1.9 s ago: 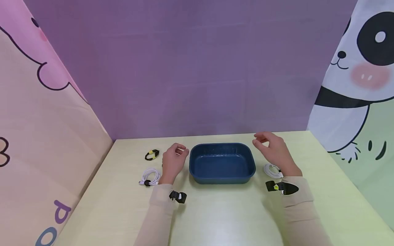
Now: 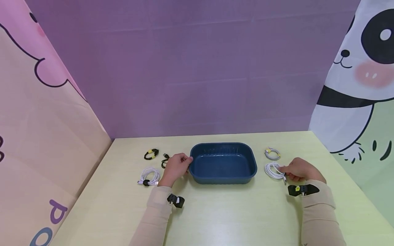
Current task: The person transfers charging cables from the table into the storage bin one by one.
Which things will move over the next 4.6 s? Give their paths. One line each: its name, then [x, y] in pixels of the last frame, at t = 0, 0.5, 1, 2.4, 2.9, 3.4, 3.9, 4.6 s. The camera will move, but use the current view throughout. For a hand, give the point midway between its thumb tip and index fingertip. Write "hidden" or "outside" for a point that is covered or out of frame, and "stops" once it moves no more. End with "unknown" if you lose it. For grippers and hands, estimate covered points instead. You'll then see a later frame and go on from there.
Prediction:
large coiled white cable with black tie: [275, 171] [275, 171] [275, 168] [270, 155] [268, 152] [265, 150] [260, 150] [258, 149]
left hand: [187, 160] [187, 160] [187, 154] [188, 151] stops
right hand: [276, 172] [276, 172] [274, 169] [269, 154] [267, 150] [264, 149] [260, 148] [257, 147]

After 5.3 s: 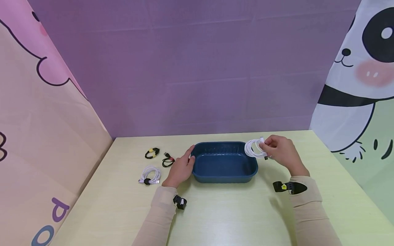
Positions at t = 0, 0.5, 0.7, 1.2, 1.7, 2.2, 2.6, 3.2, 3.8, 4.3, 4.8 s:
large coiled white cable with black tie: [255, 148] [253, 149] [252, 151] [249, 152] [247, 153] [245, 154] [244, 156] [242, 159] [241, 162] [240, 165] [240, 166]
right hand: [255, 146] [252, 147] [250, 148] [248, 149] [246, 150] [244, 151] [243, 153] [240, 155] [238, 158] [237, 160] [237, 161]

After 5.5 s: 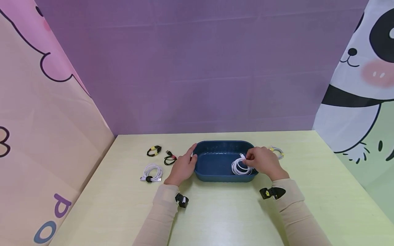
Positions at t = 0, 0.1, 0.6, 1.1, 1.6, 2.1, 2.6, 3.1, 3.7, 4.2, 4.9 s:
right hand: [239, 161] [239, 161] [238, 162] [239, 165] [238, 166] [238, 165] [238, 166] [237, 161] [254, 145] [260, 148] [267, 157]

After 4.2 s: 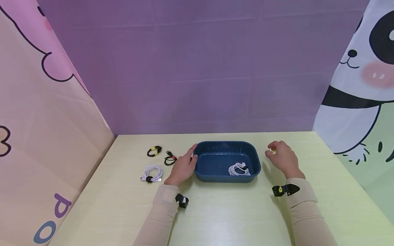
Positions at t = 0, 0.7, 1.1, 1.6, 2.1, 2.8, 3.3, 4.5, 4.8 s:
small coiled white cable with yellow tie: [275, 152] [274, 153] [275, 156] [274, 157] [273, 157] [273, 154] [271, 150] [269, 145] [268, 145]
right hand: [260, 149] [267, 157] [267, 160] [267, 161] [267, 161] [266, 158] [264, 154] [260, 150] [260, 150]

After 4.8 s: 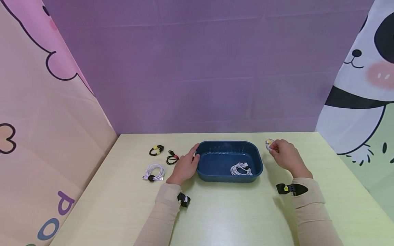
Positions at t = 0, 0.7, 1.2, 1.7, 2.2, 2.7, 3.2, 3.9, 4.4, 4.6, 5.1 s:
small coiled white cable with yellow tie: [270, 145] [268, 144] [267, 144] [265, 144] [261, 144] [258, 144] [256, 145] [252, 146] [249, 148] [248, 148] [246, 150]
right hand: [263, 150] [261, 149] [260, 148] [258, 148] [255, 149] [253, 150] [250, 150] [246, 152] [244, 153] [243, 153] [241, 155]

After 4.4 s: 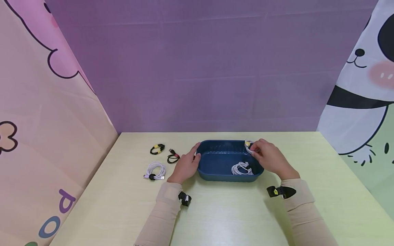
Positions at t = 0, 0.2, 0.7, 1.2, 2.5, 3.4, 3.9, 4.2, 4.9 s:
small coiled white cable with yellow tie: [251, 147] [249, 147] [247, 149] [246, 150] [242, 154] [242, 155] stops
right hand: [245, 152] [244, 152] [242, 154] [241, 155] [238, 158] stops

